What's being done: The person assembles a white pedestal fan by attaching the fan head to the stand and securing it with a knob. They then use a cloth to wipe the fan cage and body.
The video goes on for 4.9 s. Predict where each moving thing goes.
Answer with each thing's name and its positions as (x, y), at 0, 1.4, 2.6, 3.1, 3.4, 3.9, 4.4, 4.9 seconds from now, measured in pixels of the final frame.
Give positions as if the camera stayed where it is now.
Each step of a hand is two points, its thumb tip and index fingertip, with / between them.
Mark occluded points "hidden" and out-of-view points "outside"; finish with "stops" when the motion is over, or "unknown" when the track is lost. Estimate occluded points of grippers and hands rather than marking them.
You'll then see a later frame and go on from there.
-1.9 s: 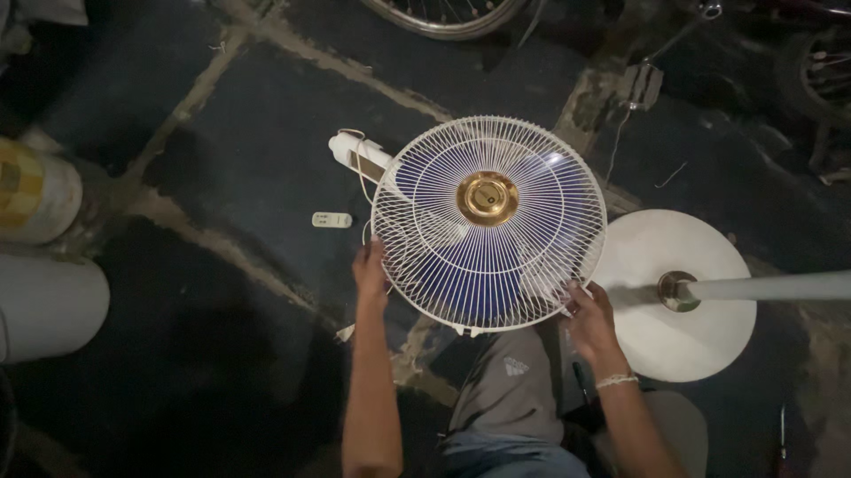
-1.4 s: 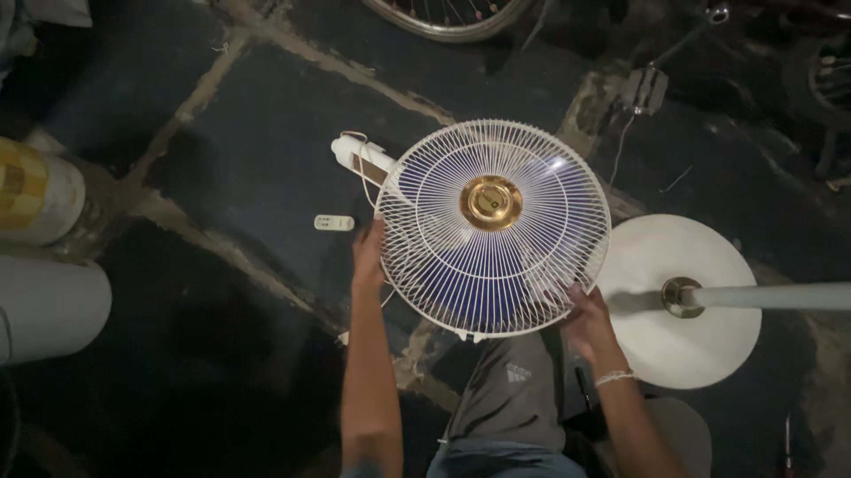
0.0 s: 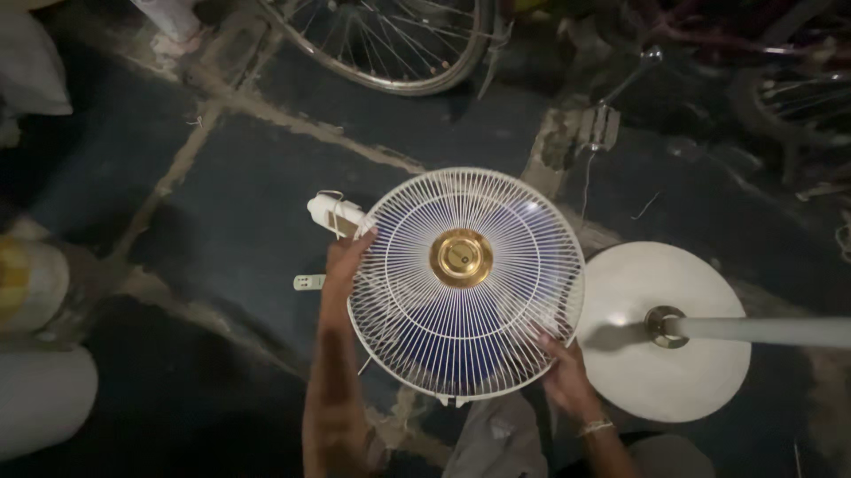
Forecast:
white fan head with blue blades: (460, 276) (530, 236) (456, 287) (444, 257) (473, 274) (471, 271) (397, 266) (388, 267)
left hand: (373, 232)/(374, 230) (400, 252)/(439, 235) (416, 305)/(445, 296) (428, 310)/(453, 302) (447, 304)/(469, 299) (458, 304)/(472, 300) (479, 304)/(483, 299) (488, 305)/(495, 297)
right hand: (540, 338)/(537, 316) (606, 285)/(811, 110) (403, 427)/(556, 220) (636, 349)/(648, 298) (521, 348)/(534, 302) (497, 315)/(499, 304) (464, 313)/(472, 304) (455, 320)/(464, 307)

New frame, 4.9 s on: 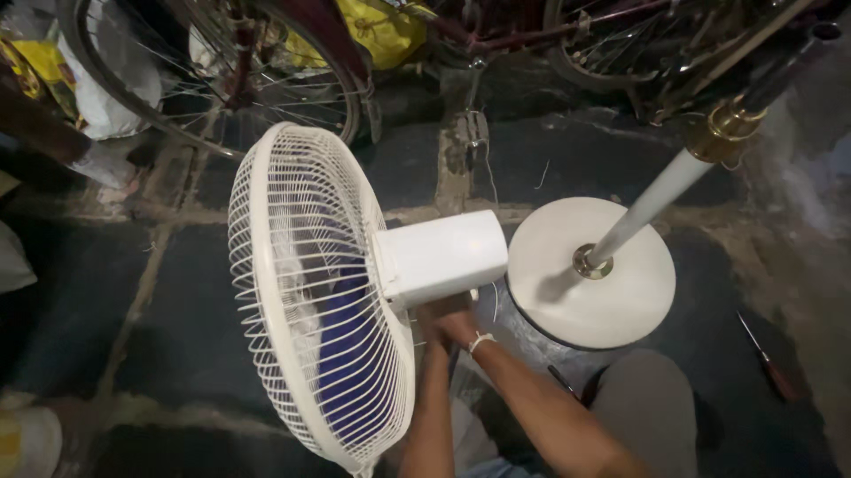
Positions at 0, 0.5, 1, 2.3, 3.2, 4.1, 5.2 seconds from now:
white fan head with blue blades: (348, 285) (350, 282) (344, 285) (340, 277) (250, 245) (242, 241) (303, 189)
left hand: (437, 279)/(442, 273) (429, 288)/(431, 278) (416, 285)/(428, 274) (450, 279)/(432, 268) (434, 289)/(409, 271) (417, 298)/(398, 264) (460, 314)/(431, 279)
right hand: (425, 309)/(428, 297) (433, 306)/(432, 287) (432, 314)/(438, 288) (481, 330)/(489, 301) (505, 351)/(524, 300) (529, 388)/(562, 332) (553, 455)/(533, 385)

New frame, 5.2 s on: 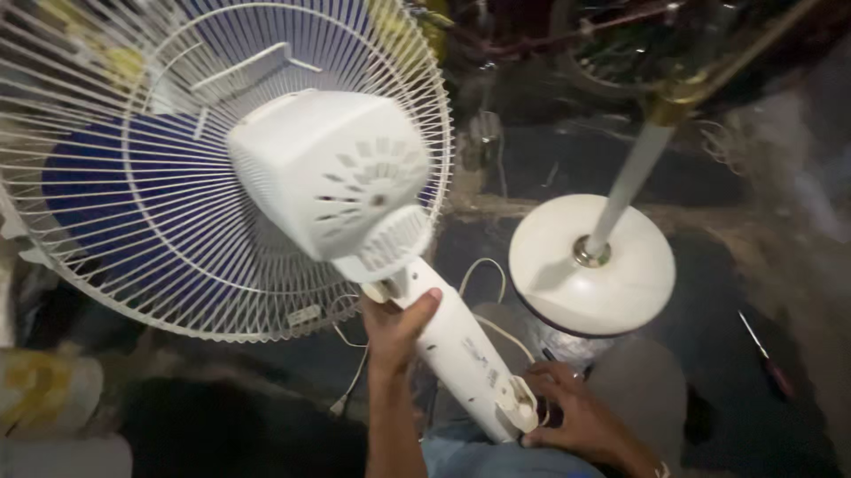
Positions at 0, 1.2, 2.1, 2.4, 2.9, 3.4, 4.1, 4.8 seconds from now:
white fan head with blue blades: (306, 179) (268, 129) outside outside outside outside outside outside
left hand: (433, 292)/(410, 261) (427, 235)/(395, 201) (389, 52)/outside outside outside outside outside outside
right hand: (528, 444)/(518, 378) (549, 411)/(574, 343) (562, 314)/(631, 240) (591, 306)/(667, 225) (621, 210)/(691, 107) (722, 35)/outside (696, 7)/outside (685, 10)/outside

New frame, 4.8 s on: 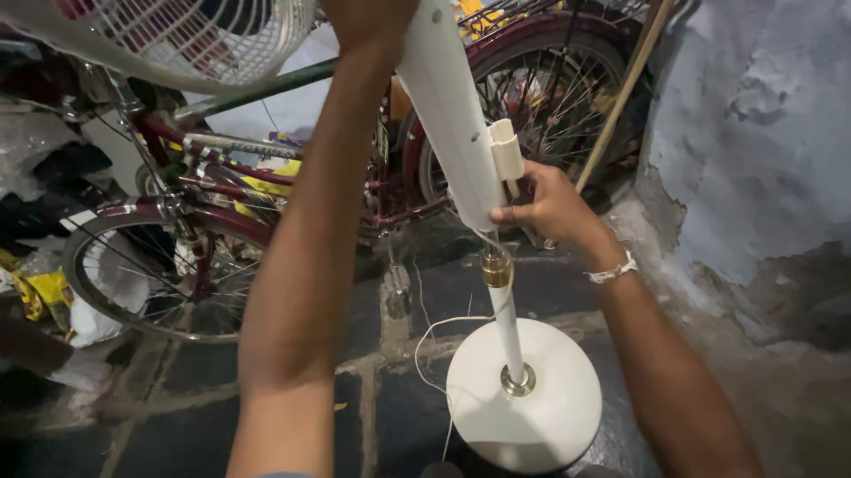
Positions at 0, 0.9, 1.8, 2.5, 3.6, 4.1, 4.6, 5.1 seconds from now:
white fan head with blue blades: (423, 60) (447, 93) (451, 82) (469, 67) (483, 31) (508, 31) stops
left hand: (391, 13)/(356, 7) (433, 23)/(393, 10) (461, 31)/(418, 5) (481, 30)/(439, 4) (537, 190)/(478, 125) (545, 194)/(508, 136) (554, 184)/(503, 131) (554, 185)/(508, 134)
right hand: (493, 219)/(491, 180) (494, 228)/(490, 192) (491, 231)/(494, 187) (505, 218)/(505, 183) (535, 204)/(530, 194) (543, 196)/(539, 182) (525, 242)/(526, 233) (537, 179)/(588, 135)

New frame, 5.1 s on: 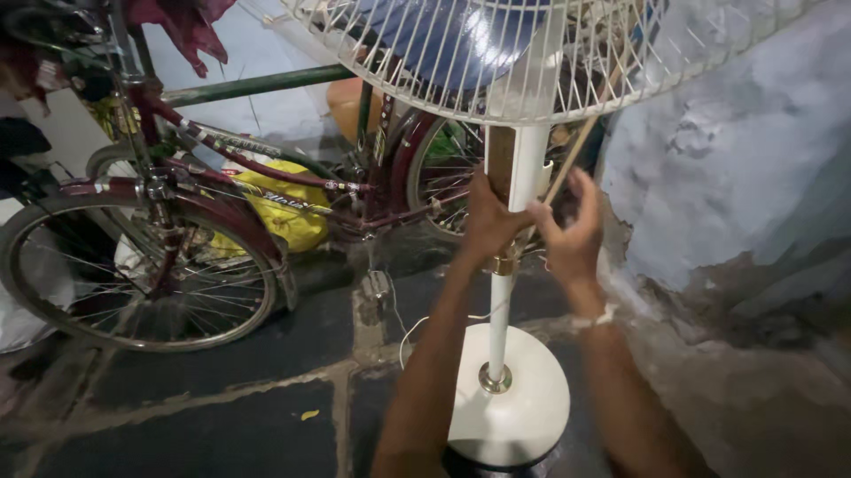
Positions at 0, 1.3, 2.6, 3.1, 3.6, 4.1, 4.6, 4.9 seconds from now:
white fan head with blue blades: (519, 73) (594, 56) (574, 130) (586, 92) (603, 67) (556, 75) (516, 75) (483, 80)
left hand: (543, 211)/(503, 163) (512, 256)/(512, 232) (526, 253)/(526, 224) (517, 242)/(517, 221) (511, 225)/(509, 198) (567, 195)/(488, 150) (528, 196)/(478, 132) (502, 203)/(478, 134)
right hand: (531, 203)/(574, 170) (562, 184)/(560, 143) (517, 215)/(578, 163) (537, 223)/(566, 186) (522, 212)/(561, 186) (538, 201)/(551, 193) (509, 239)/(530, 211) (533, 233)/(538, 217)

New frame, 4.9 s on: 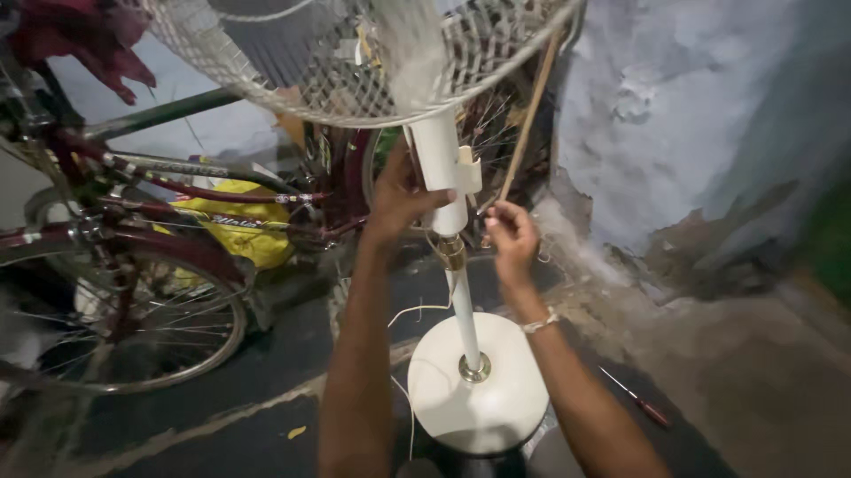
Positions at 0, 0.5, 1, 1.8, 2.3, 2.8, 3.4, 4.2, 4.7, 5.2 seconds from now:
white fan head with blue blades: (412, 73) (365, 67) (356, 101) (404, 163) (274, 235) (157, 287) (86, 266) (64, 269) (44, 247) (45, 237)
white fan stand with round base: (468, 340) (468, 340) (468, 340) (453, 355) (369, 380) (317, 425) (312, 420) (303, 424) stops
left hand: (451, 196)/(418, 129) (415, 212)/(406, 153) (411, 220)/(401, 169) (450, 203)/(408, 168) (310, 231)/(270, 212) (218, 287)/(169, 274) (210, 295)/(167, 284) (207, 317)/(158, 299) (198, 333)/(164, 309) (197, 337)/(172, 309)
right hand: (490, 220)/(494, 204) (447, 234)/(446, 204) (448, 307)/(453, 271) (427, 335)/(428, 319) (338, 368)/(336, 353) (284, 421)/(281, 401) (277, 423)/(280, 404) (256, 318)/(244, 307) (234, 323)/(226, 313) (231, 324)/(224, 306)

